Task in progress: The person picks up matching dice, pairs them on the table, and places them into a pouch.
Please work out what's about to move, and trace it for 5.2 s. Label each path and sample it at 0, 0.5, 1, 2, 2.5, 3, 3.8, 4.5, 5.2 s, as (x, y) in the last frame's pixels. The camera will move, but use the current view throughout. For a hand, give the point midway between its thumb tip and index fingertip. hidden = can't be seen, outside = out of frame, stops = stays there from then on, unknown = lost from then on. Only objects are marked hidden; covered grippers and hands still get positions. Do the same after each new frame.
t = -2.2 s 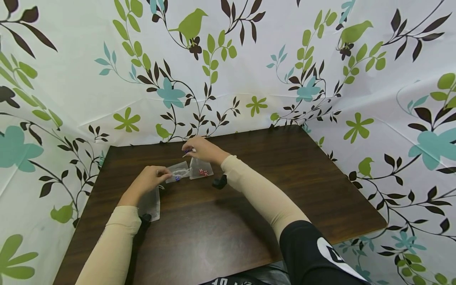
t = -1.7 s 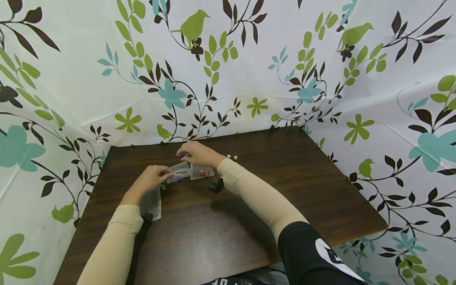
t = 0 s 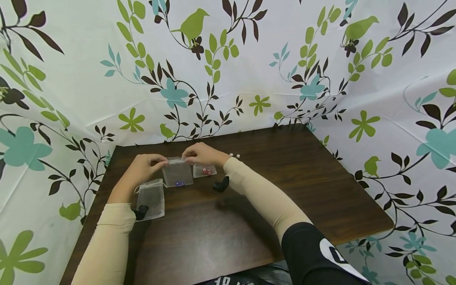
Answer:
blue die: (181, 184) (185, 194) (184, 194) (185, 191) stops
left hand: (163, 164) (163, 165) (160, 165) (155, 166) (155, 165) (150, 160) (142, 166) (139, 174) (143, 173)
right hand: (179, 162) (181, 165) (182, 163) (190, 160) (189, 157) (191, 154) (174, 156) (147, 196) (148, 189)

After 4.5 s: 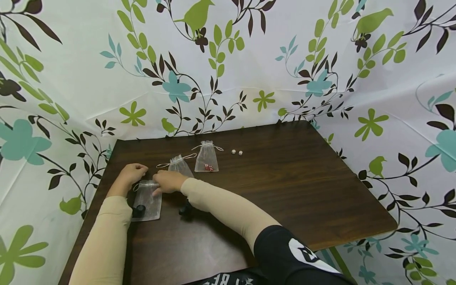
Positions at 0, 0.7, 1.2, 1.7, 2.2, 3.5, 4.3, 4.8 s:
sheer white drawstring pouch: (147, 200) (144, 198) (157, 183) (167, 172) (169, 157) (178, 163) (207, 158) (205, 168)
left hand: (140, 170) (144, 169) (147, 161) (153, 161) (154, 153) (164, 160) (157, 159) (180, 158)
right hand: (149, 192) (149, 185) (155, 169) (163, 159) (165, 152) (179, 160) (211, 150) (208, 160)

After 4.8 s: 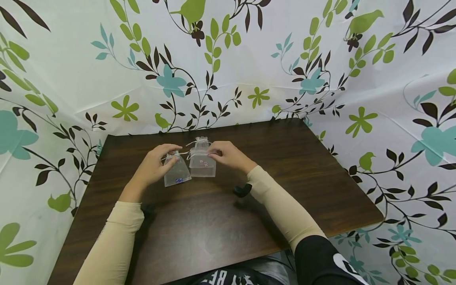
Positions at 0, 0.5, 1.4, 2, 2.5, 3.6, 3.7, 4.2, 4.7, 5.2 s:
sheer white drawstring pouch: (202, 163) (200, 165) (201, 173) (202, 177) stops
left hand: (175, 154) (188, 159) (191, 180) (192, 182) (191, 180) (190, 182) stops
right hand: (204, 156) (198, 158) (204, 178) (205, 180) (205, 179) (215, 159) (220, 155) (233, 144) (233, 149) (232, 150)

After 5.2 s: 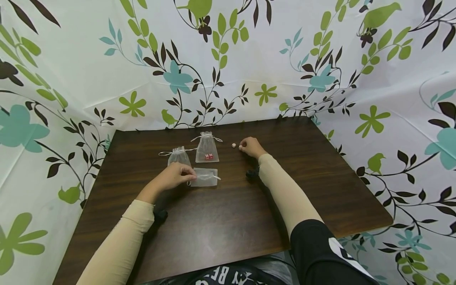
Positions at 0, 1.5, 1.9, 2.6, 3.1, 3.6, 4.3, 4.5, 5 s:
white die: (234, 145) (234, 145) (234, 145) (234, 145) (239, 141) (247, 143) (246, 152) stops

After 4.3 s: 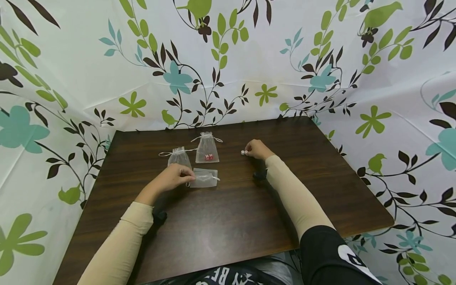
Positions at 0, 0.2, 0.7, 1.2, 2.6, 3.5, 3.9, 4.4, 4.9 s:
white die: (247, 152) (246, 152) (246, 152) (246, 152) (242, 143) (216, 145) (208, 155) (206, 164) (210, 181)
right hand: (244, 153) (244, 153) (243, 153) (244, 153) (239, 144) (212, 148) (205, 158) (203, 167) (202, 166)

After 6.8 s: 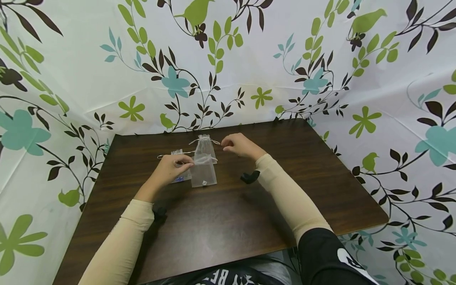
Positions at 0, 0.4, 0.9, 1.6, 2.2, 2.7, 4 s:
white die: hidden (239, 155) (240, 154) (239, 154) (229, 145) (212, 142) (193, 187)
right hand: (220, 148) (235, 151) (237, 155) (236, 155) (226, 146) (208, 144) (196, 158)

